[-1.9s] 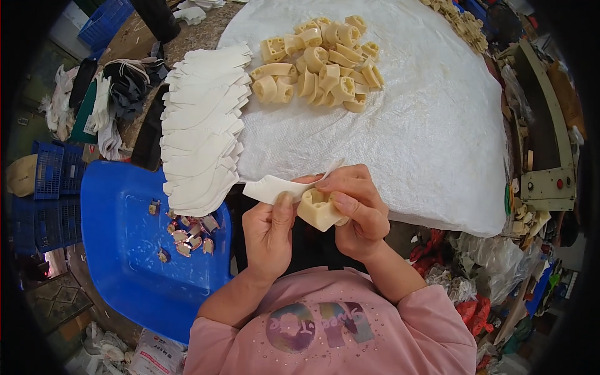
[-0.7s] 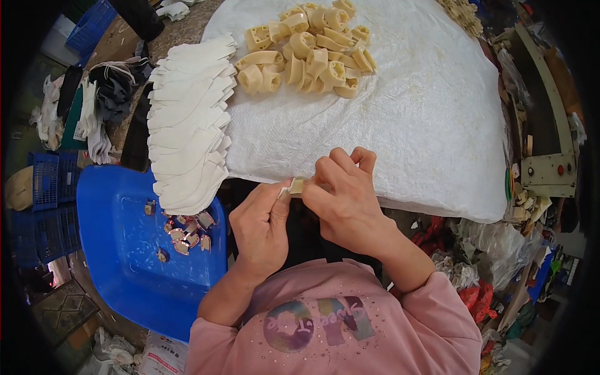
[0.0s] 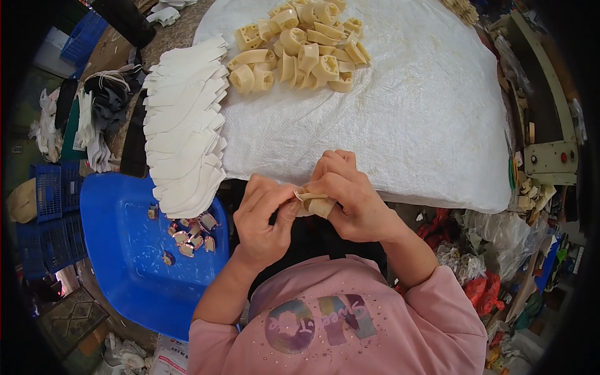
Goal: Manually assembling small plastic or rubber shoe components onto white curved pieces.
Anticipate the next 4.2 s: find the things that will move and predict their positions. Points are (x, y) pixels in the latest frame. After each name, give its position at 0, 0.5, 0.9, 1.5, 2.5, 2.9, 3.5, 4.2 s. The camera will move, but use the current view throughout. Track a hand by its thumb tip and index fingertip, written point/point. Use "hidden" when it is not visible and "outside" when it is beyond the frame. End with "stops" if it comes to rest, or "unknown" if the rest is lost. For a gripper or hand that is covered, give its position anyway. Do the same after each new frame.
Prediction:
beige plastic shoe heel: (309, 200) (298, 191) (296, 198) (312, 195) (308, 192) (316, 192) (322, 192) (322, 220)
white curved strip with metallic pink face: (299, 195) (291, 187) (311, 174) (311, 186) (316, 198) (322, 206) (308, 192) (321, 233)
left hand: (300, 196)/(295, 190) (294, 199)/(290, 200) (288, 205)/(286, 206) (306, 209)/(309, 202) (303, 193)/(298, 183) (314, 193)/(309, 187) (314, 218)/(312, 196) (302, 215)/(307, 161)
right hand: (320, 204)/(312, 200) (307, 205)/(306, 194) (326, 194)/(319, 185) (330, 198)/(313, 190) (325, 185)/(312, 173) (324, 191)/(321, 179) (323, 202)/(320, 162) (308, 197)/(304, 202)

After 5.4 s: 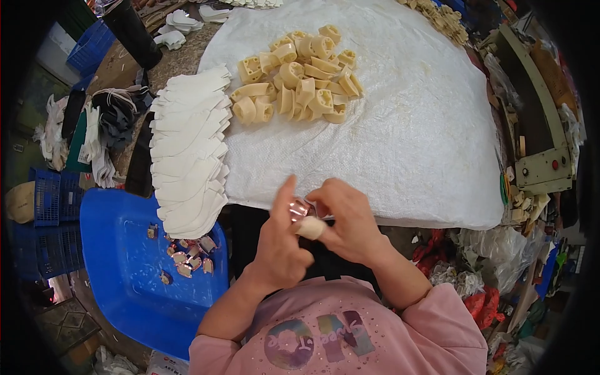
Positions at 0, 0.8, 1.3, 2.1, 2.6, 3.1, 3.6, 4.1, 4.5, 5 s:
beige plastic shoe heel: (302, 210) (304, 224) (310, 221) (275, 221) (167, 241) hidden hidden hidden hidden hidden
white curved strip with metallic pink face: (299, 208) (300, 215) (316, 231) (282, 207) (167, 236) hidden hidden hidden hidden hidden
beige plastic shoe heel: (352, 84) (352, 84) (352, 84) (352, 84) (352, 84) (352, 84) (352, 84) (352, 84) (351, 84) (351, 155)
white curved strip with metallic pink face: hidden hidden hidden hidden hidden (188, 208) (187, 191) (269, 203) (279, 200) (272, 190)
left hand: (320, 252)/(287, 178) (312, 230)/(306, 202) (322, 222)/(302, 206) (288, 222)/(263, 211) (187, 256)/(164, 244) (188, 208)/(156, 193) (191, 212)/(164, 194) (265, 211)/(272, 195) (272, 202)/(288, 191) (262, 190)/(277, 178)
right hand: (306, 214)/(311, 192) (313, 208)/(313, 209) (315, 201)/(301, 202) (309, 181)/(288, 174) (254, 178)/(245, 163) (192, 188)/(179, 180) (203, 170)/(198, 163) (281, 200)/(274, 186) (361, 98)/(357, 72) (350, 158)/(350, 140)

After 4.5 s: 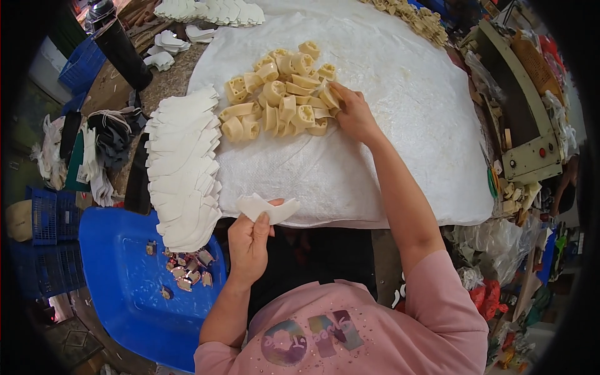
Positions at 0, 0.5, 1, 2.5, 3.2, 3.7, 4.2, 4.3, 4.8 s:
beige plastic shoe heel: (331, 96) (333, 164) (337, 168) (287, 228) (283, 216) (292, 229) (280, 225) (269, 219) (291, 240)
white curved strip with metallic pink face: (268, 210) (261, 201) (260, 200) (261, 225) (275, 220) (283, 226) (274, 221) (257, 216) (295, 224)
left hand: (262, 213)/(276, 202) (252, 202)/(265, 190) (249, 204)/(263, 190) (267, 234)/(277, 214) (273, 230)/(274, 215) (285, 227)/(279, 224) (281, 233)/(278, 232) (264, 229)/(262, 227) (283, 245)/(283, 245)
right hand: (341, 109)/(336, 84) (333, 166)/(332, 150) (338, 187)/(327, 168) (292, 221)/(293, 212) (300, 229)/(293, 225) (296, 236)/(290, 229) (288, 236)/(284, 220) (289, 238)/(284, 219) (318, 220)/(303, 216)

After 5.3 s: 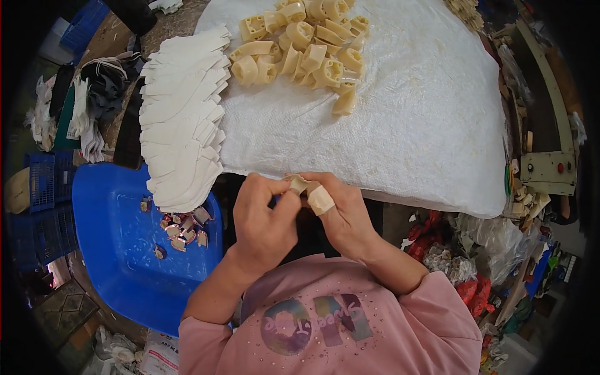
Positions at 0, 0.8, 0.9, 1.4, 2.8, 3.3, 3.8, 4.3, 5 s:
beige plastic shoe heel: (299, 187) (300, 186) (309, 188) (316, 188) (315, 218) (303, 197) (298, 182) (305, 193) (307, 196)
white curved strip with metallic pink face: (299, 178) (310, 192) (317, 200) (320, 205) (316, 228) (293, 192) (291, 180) (299, 178) (313, 209)
left hand: (290, 198)/(292, 194) (299, 191)/(293, 186) (307, 189)/(300, 184) (311, 191)/(302, 185) (299, 215)/(303, 169) (291, 192)/(292, 159) (304, 211)/(272, 140) (312, 202)/(301, 166) (324, 196)/(304, 176)
right hand: (316, 186)/(300, 176) (321, 174)/(306, 165) (319, 182)/(316, 176) (321, 180)/(325, 175) (302, 205)/(287, 202) (308, 202)/(290, 176) (298, 188)/(305, 165) (318, 169)/(311, 176) (317, 175)/(304, 174)

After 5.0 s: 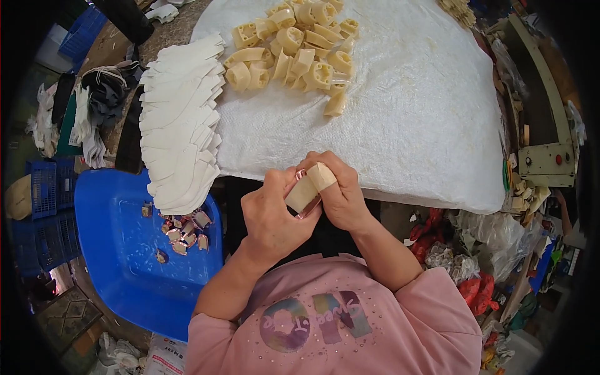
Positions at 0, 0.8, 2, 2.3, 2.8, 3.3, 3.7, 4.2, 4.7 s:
beige plastic shoe heel: (302, 195) (261, 187) hidden hidden hidden hidden hidden hidden hidden
white curved strip with metallic pink face: (307, 208) (269, 172) hidden hidden hidden hidden hidden hidden hidden
beige plastic shoe heel: (336, 105) (336, 105) (336, 105) (336, 105) (336, 105) (341, 141) (355, 139) (303, 187) (295, 189)
white curved strip with metallic pink face: hidden hidden (192, 193) (220, 145) (245, 173) (254, 167) (254, 169) (255, 175) (260, 185)
left hand: (319, 195)/(298, 176) (274, 184)/(248, 172) (199, 180)/(169, 147) (192, 191)/(165, 165) (230, 167)/(249, 151) (252, 172)/(263, 149) (236, 169)/(257, 150) (252, 175)/(277, 157) (265, 184)/(289, 163)
right hand: (311, 174)/(298, 174) (310, 145)/(287, 138) (208, 200)/(198, 196) (276, 142)/(272, 130) (366, 111)/(357, 99) (339, 142)/(331, 116) (362, 154)/(346, 123) (307, 187)/(311, 167) (302, 185)/(302, 175)

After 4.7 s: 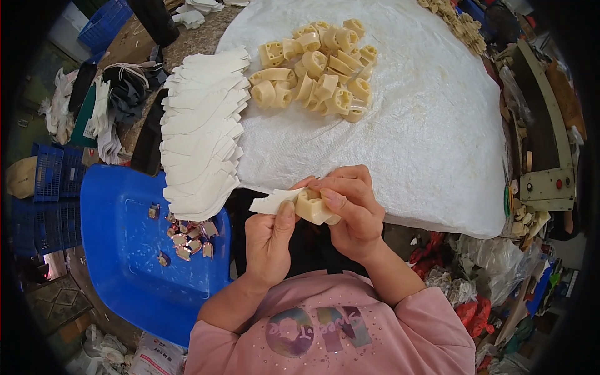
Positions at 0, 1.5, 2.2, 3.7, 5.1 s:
beige plastic shoe heel: (314, 207) (317, 214) (273, 192) (316, 218) (332, 206)
white curved strip with metallic pink face: (279, 201) (308, 210) (292, 169) (325, 224) (319, 209)
left hand: (285, 200)/(307, 182) (310, 212)/(305, 208) (272, 204)/(273, 205) (311, 222)/(309, 222) (320, 230)/(325, 218)
right hand: (318, 203)/(321, 194) (319, 218)/(313, 212) (314, 226)/(318, 205) (315, 206)/(309, 195) (335, 218)/(338, 177)

